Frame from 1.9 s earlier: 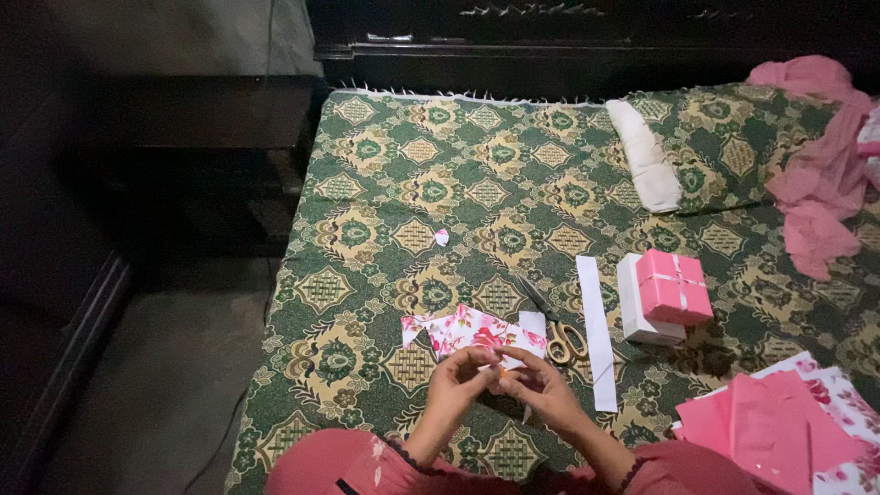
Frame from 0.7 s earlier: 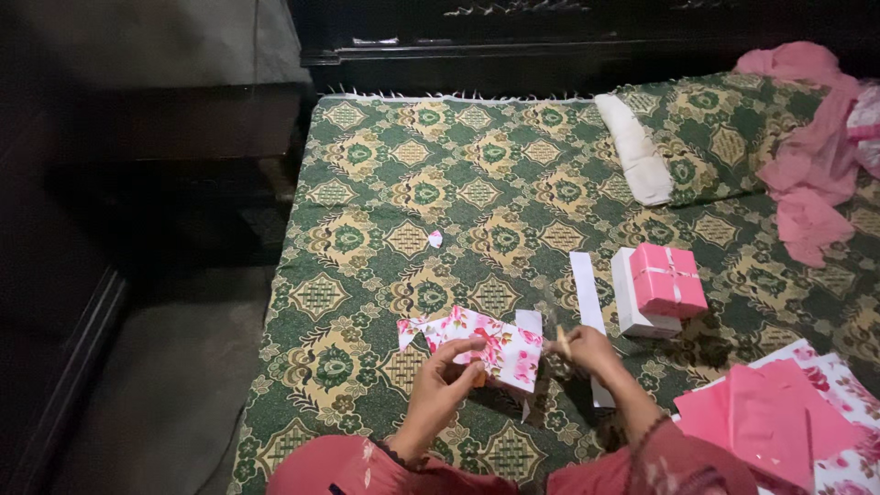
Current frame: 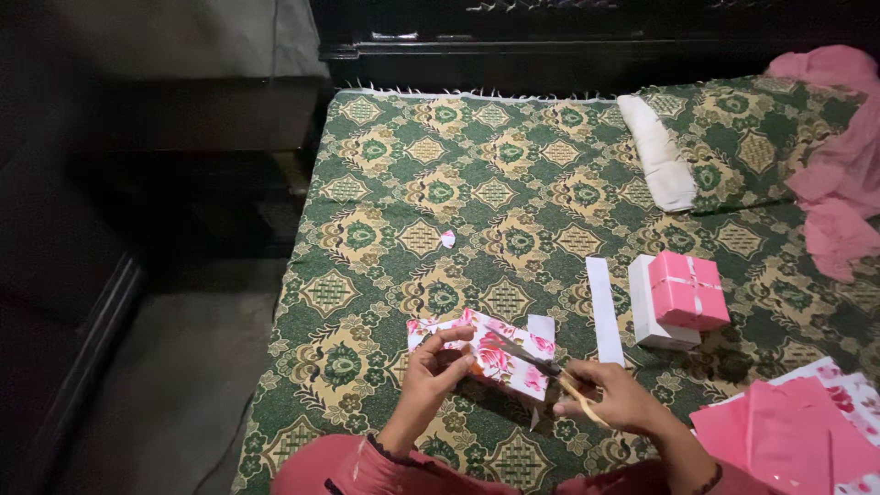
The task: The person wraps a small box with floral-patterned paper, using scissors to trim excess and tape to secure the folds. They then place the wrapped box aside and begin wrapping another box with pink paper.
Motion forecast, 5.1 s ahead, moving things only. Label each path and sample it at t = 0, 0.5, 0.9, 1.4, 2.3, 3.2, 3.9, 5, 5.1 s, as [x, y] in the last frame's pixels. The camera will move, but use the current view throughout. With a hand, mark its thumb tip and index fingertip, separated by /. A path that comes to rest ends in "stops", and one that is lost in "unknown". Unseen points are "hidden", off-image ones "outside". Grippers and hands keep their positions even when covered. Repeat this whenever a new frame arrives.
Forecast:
gold-handled scissors: [553, 371] [548, 383] [545, 390] [540, 392] [540, 390] [543, 392] [573, 336] [552, 318] [552, 318]
small orange tape roll: [474, 367] [475, 385] hidden hidden [476, 390] [473, 404] [467, 394] hidden hidden
left hand: [471, 358]/[470, 331] [481, 377]/[485, 338] [481, 381]/[491, 346] [481, 383]/[492, 345] [471, 382]/[489, 349] [475, 390]/[495, 355] [472, 380]/[482, 341] [494, 401]/[510, 395] [482, 391]/[497, 384]
right hand: [554, 412]/[576, 397] [563, 424]/[577, 408] [562, 429]/[579, 415] [560, 429]/[581, 416] [560, 428]/[574, 414] [565, 433]/[582, 418] [574, 365]/[589, 359] [524, 372]/[520, 367] [529, 363]/[525, 359]

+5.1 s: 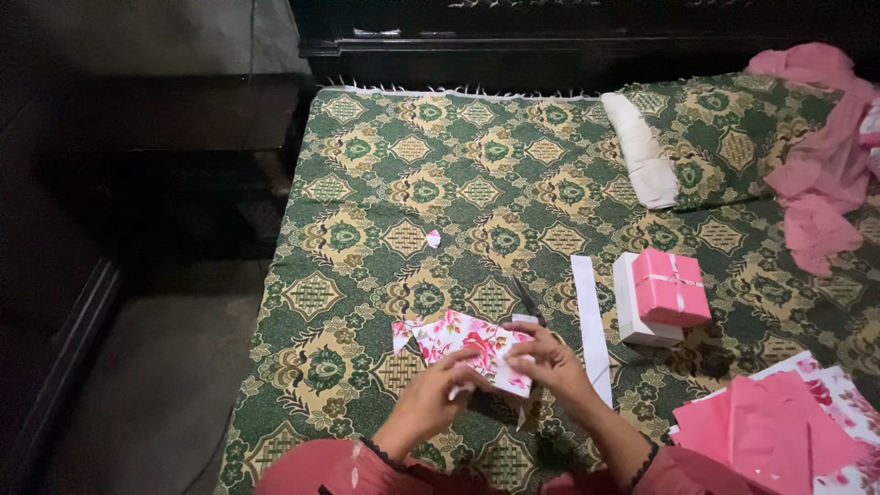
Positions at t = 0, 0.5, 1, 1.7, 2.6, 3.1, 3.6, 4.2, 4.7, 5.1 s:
floral-wrapped box: [484, 352] [475, 349] [472, 337] [480, 344] [472, 351] [468, 350] [476, 348] stops
left hand: [467, 393]/[482, 386] [457, 373]/[416, 345] [457, 355]/[452, 353] [461, 372]/[463, 318] [452, 374]/[469, 335] [449, 371]/[477, 346] [444, 376]/[482, 349] stops
right hand: [514, 365]/[510, 360] [487, 389]/[513, 304] [482, 385]/[536, 298] [491, 368]/[562, 286] [489, 372]/[510, 309] [494, 367]/[516, 306] [535, 351]/[519, 351] [523, 343]/[510, 346] [511, 351]/[507, 346] [509, 349]/[504, 320]

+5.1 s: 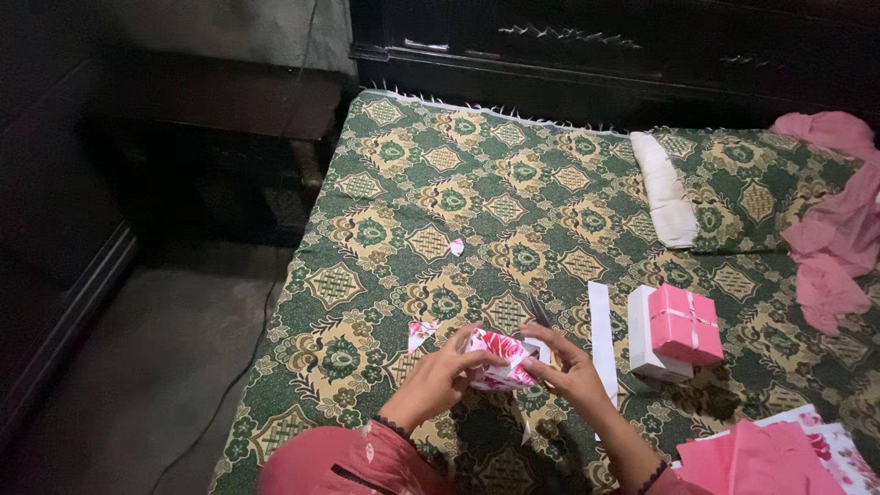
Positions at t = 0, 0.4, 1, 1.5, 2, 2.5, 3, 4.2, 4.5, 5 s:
floral-wrapped box: [500, 357] [502, 361] [507, 365] [507, 363] [453, 326] [472, 338] stops
gold-handled scissors: [543, 319] [543, 319] [543, 319] [543, 319] [543, 319] [553, 363] [546, 373] [550, 363] stops
small orange tape roll: hidden hidden hidden hidden hidden [465, 400] [466, 374] [492, 389] [490, 384] [489, 391]
left hand: [464, 383]/[502, 365] [466, 387]/[502, 369] [466, 389]/[506, 373] [472, 388]/[506, 366] [443, 331]/[405, 323] [466, 360]/[464, 360] [450, 351]/[451, 327] [492, 374]/[475, 331] [483, 376]/[468, 324] [487, 403]/[487, 322]
right hand: [528, 364]/[524, 336] [525, 362]/[526, 325] [528, 368]/[530, 339] [549, 334]/[555, 311] [537, 375]/[558, 336] [546, 387]/[568, 352] [538, 397]/[555, 377] [494, 392]/[495, 406] [491, 396]/[491, 399] [495, 401]/[492, 409]

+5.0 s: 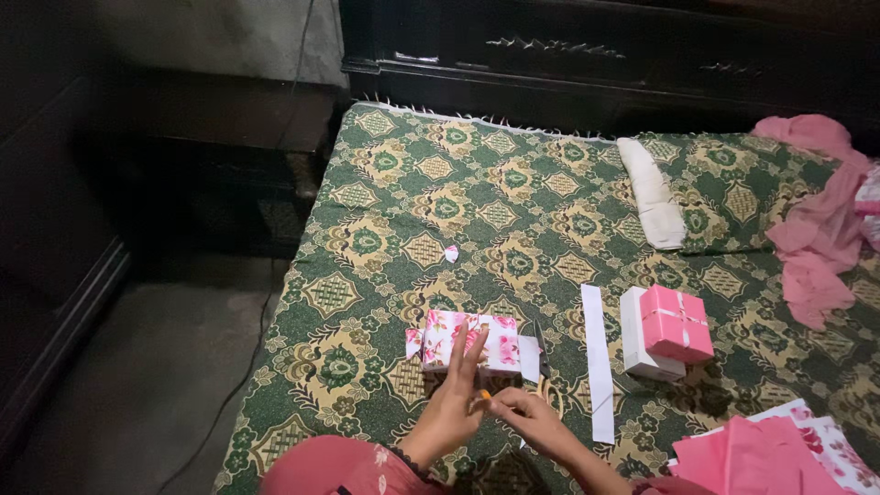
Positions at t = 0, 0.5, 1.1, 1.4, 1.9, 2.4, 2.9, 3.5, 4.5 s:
gold-handled scissors: [543, 363] [543, 363] [544, 377] [567, 385] [535, 421] [525, 422] [552, 403] [545, 372] [545, 372]
small orange tape roll: [485, 396] [486, 391] [480, 395] [452, 405] [459, 418] [458, 424] [453, 422] [468, 423] [477, 427]
left hand: [484, 408]/[481, 327] [485, 397]/[472, 321] [481, 397]/[454, 314] [454, 403]/[447, 310] [455, 418]/[456, 317] [457, 423]/[460, 319] [451, 421]/[451, 316] [461, 420]/[455, 317] [472, 434]/[473, 331]
right hand: [492, 406]/[490, 413] [500, 411]/[500, 409] [543, 402]/[553, 382] [578, 419]/[572, 385] [559, 466]/[539, 428] [549, 465]/[530, 426] [571, 443]/[555, 398] [538, 382]/[543, 370] [505, 398]/[492, 392]

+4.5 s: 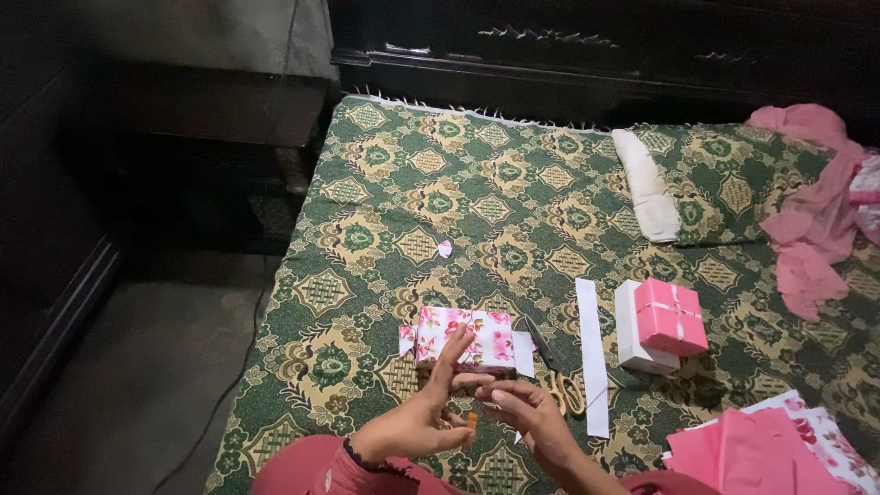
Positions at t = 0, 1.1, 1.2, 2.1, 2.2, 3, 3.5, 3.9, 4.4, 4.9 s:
floral-wrapped box: [466, 340] [466, 340] [466, 340] [475, 331] [475, 329] [500, 337] stops
small orange tape roll: [472, 425] hidden hidden [444, 434] stops
left hand: [466, 431]/[467, 327] [430, 428]/[461, 359] [447, 427]/[472, 379] [445, 357]/[429, 318] [449, 363]/[440, 320] [507, 380]/[509, 351] [511, 380]/[509, 354] [510, 384]/[510, 357] [513, 378]/[512, 354] [512, 384]/[517, 348]
right hand: [500, 393]/[486, 387] [494, 385]/[499, 342] [486, 384]/[516, 319] [499, 361]/[547, 306] [500, 361]/[544, 305] [537, 354]/[531, 357] [523, 347]/[521, 350] [523, 347]/[521, 353] [525, 348]/[526, 358] [526, 351]/[542, 375]

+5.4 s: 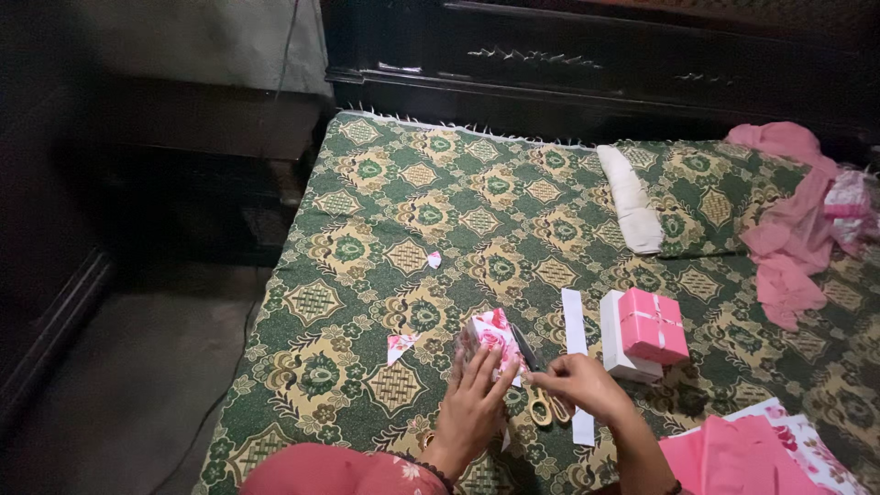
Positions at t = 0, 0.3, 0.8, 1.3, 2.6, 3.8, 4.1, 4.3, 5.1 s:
floral-wrapped box: [492, 344] [495, 346] [438, 347] [463, 355] [456, 339] stops
small orange tape roll: [435, 445] [435, 445] [435, 445] [435, 445] [465, 360] [488, 353] stops
left hand: [503, 396]/[513, 357] [508, 403]/[525, 368] [440, 360]/[401, 352] [434, 356]/[425, 351] [458, 375]/[458, 346] [470, 371]/[477, 338] [473, 373]/[477, 336] [477, 373]/[474, 337] [466, 355]/[467, 338]
right hand: [530, 379]/[550, 396] [513, 410]/[517, 329] [460, 425]/[460, 374] [459, 456]/[436, 432] [479, 382]/[473, 364] [486, 372]/[488, 341] [486, 371]/[485, 350] [488, 370]/[485, 350] [502, 357]/[488, 347]

